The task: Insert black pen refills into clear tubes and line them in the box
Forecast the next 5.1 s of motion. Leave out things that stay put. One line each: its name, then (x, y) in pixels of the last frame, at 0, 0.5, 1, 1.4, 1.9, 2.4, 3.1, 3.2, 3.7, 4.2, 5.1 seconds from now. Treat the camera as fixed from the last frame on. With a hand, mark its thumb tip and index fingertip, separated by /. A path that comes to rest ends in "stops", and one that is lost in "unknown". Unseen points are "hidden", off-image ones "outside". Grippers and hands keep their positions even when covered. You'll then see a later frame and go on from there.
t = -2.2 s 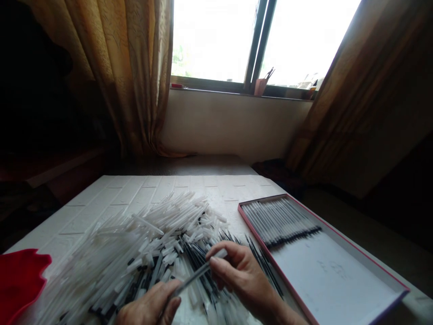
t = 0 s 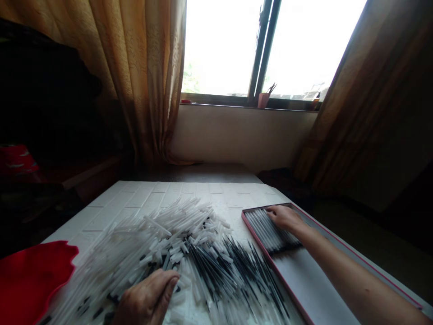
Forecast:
clear pen tube: hidden hidden hidden hidden hidden hidden hidden hidden hidden (162, 281) (141, 257)
black pen refill: hidden hidden hidden hidden hidden hidden hidden hidden hidden (206, 249) (185, 279)
right hand: (265, 213)/(265, 209) (216, 240)/(216, 245) (205, 272)/(204, 281) (213, 272)/(207, 277) (214, 272)/(204, 269) (216, 265)/(207, 265) (214, 260)/(211, 266) (214, 260)/(210, 266) (217, 258)/(203, 247) (215, 257)/(204, 238) (205, 282)/(191, 287)

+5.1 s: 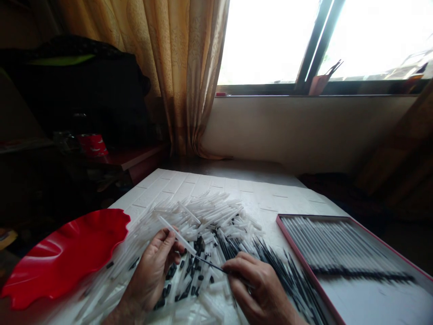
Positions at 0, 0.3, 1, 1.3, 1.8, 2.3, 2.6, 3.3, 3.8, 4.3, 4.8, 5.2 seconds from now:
clear pen tube: (177, 235) (177, 235) (217, 273) (213, 274) (220, 289) (192, 255) (193, 252) (177, 240) (184, 244) (184, 243) (185, 246) (188, 250)
black pen refill: (214, 265) (215, 265) (217, 273) (213, 274) (220, 289) (192, 257) (193, 253) (178, 242) (184, 245) (185, 245) (186, 248) (189, 251)
small black end plug: hidden hidden hidden hidden hidden hidden hidden hidden hidden (213, 273) (204, 284) (205, 283)
left hand: (182, 234)/(177, 232) (182, 235)/(177, 232) (220, 272)/(215, 274) (219, 279)/(216, 275) (219, 296)/(225, 290) (195, 258)/(199, 255) (197, 256)/(201, 259) (181, 238)/(183, 239) (188, 244)/(190, 244) (187, 241)/(187, 241) (189, 243)/(189, 244) (194, 247)/(192, 248)
right hand: (234, 275)/(220, 276) (234, 273)/(220, 274) (238, 254)/(223, 249) (226, 256)/(219, 263) (225, 273)/(220, 262) (246, 245)/(241, 249) (248, 289)/(251, 304) (223, 286)/(219, 294) (218, 274)/(215, 282) (212, 275)/(212, 277) (199, 290)/(202, 289) (199, 289)/(202, 287)

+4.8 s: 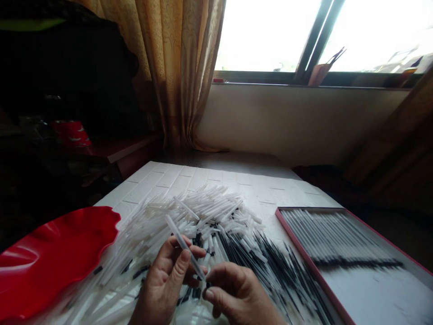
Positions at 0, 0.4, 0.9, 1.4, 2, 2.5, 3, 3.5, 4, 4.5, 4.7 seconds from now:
clear pen tube: (185, 248) (188, 251) (189, 250) (189, 251) (208, 259) (211, 265) (209, 266) (210, 267) (210, 268) (214, 273) (213, 270)
black pen refill: (187, 250) (190, 253) (190, 252) (190, 253) (208, 259) (211, 265) (209, 266) (210, 267) (210, 268) (214, 273) (213, 270)
small black end plug: (206, 286) (207, 285) (212, 275) (211, 274) (233, 244) (237, 251) (236, 251) (236, 255) (236, 261) hidden hidden
left hand: (190, 246)/(188, 245) (196, 251)/(193, 249) (198, 256)/(193, 250) (196, 256)/(193, 250) (203, 269)/(211, 259) (206, 273)/(216, 263) (204, 274)/(214, 263) (205, 277)/(216, 265) (204, 277)/(214, 265) (209, 282)/(221, 268) (207, 280)/(216, 264)
right hand: (202, 295)/(204, 291) (202, 294)/(203, 289) (204, 284)/(204, 282) (205, 278)/(203, 283) (234, 254)/(230, 246) (240, 252)/(233, 248) (241, 253)/(234, 249) (242, 254)/(231, 254) (239, 260)/(233, 265) (240, 256)/(259, 284) (242, 255)/(239, 266)

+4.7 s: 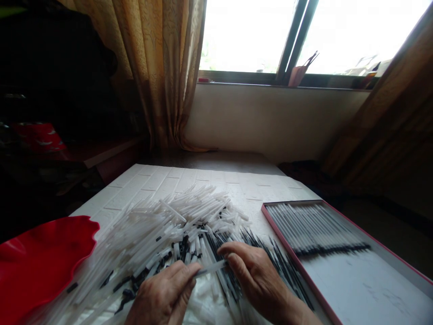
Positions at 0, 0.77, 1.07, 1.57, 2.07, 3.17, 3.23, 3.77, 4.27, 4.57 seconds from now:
clear pen tube: (198, 274) (198, 277) (194, 270) (198, 277) (196, 271) (198, 269) (198, 268) (180, 258) (161, 259) (163, 259)
black pen refill: (198, 274) (198, 277) (194, 270) (198, 277) (196, 271) (198, 269) (198, 268) (180, 258) (161, 259) (163, 259)
small black end plug: hidden hidden (222, 257) (222, 258) (223, 260) (230, 260) (230, 259) hidden hidden hidden
left hand: (192, 285)/(202, 267) (195, 289)/(205, 272) (190, 284)/(197, 265) (194, 287)/(205, 272) (191, 284)/(200, 266) (191, 276)/(194, 269) (191, 274)/(194, 264) (169, 256)/(178, 251) (169, 247)/(169, 251) (169, 248)/(174, 251)
right hand: (227, 255)/(224, 267) (223, 256)/(243, 280) (224, 259)/(218, 257) (224, 259)/(249, 280) (225, 260)/(230, 273) (226, 249)/(245, 277) (227, 248)/(245, 276) (211, 274)/(218, 305) (234, 237)/(232, 246) (235, 247)/(230, 246)

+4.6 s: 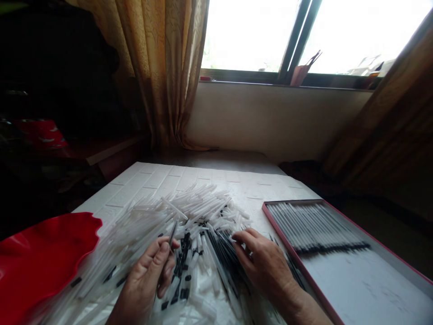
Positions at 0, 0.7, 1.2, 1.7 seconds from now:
clear pen tube: (166, 255) (194, 272) (194, 275) (195, 275)
black pen refill: (166, 255) (194, 272) (194, 275) (195, 275)
left hand: (172, 244)/(176, 247) (199, 271)/(200, 278) (200, 275)/(201, 283) (202, 276)/(204, 282)
right hand: (236, 244)/(231, 243) (237, 242)/(234, 244) (229, 247)/(219, 240) (229, 236)/(230, 246)

